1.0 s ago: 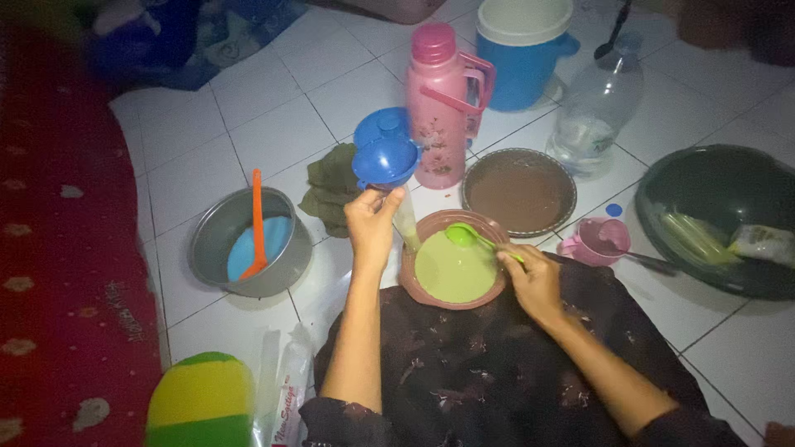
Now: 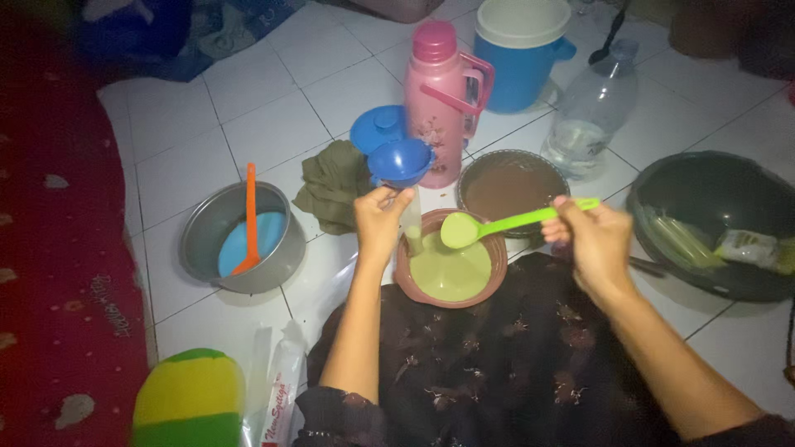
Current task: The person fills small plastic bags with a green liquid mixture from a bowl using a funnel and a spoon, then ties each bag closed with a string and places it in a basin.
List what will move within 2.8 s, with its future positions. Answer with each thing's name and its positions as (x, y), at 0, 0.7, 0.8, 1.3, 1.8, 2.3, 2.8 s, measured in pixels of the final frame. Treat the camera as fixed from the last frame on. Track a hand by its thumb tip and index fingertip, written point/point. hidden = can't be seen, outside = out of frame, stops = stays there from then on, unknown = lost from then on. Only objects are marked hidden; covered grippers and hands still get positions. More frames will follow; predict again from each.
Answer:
green plastic ladle: (503, 225) (507, 123) (499, 123) (489, 128) (493, 119) (525, 199) (489, 257)
blue plastic funnel: (400, 163) (412, 167) (414, 168) (413, 169) (407, 163) (401, 153) (456, 118)
small narrow clear plastic bag: (411, 226) (419, 224) (422, 225) (421, 223) (419, 222) (411, 216) (458, 197)
left hand: (411, 193)/(409, 191) (424, 194)/(423, 189) (426, 193)/(423, 188) (423, 191)/(421, 191) (420, 191)/(414, 199) (411, 185)/(410, 185) (462, 159)/(461, 155)
right hand: (561, 200)/(556, 201) (591, 71)/(579, 83) (572, 79)/(563, 89) (553, 105)/(546, 105) (583, 76)/(572, 83) (595, 179)/(589, 178) (519, 258)/(516, 255)

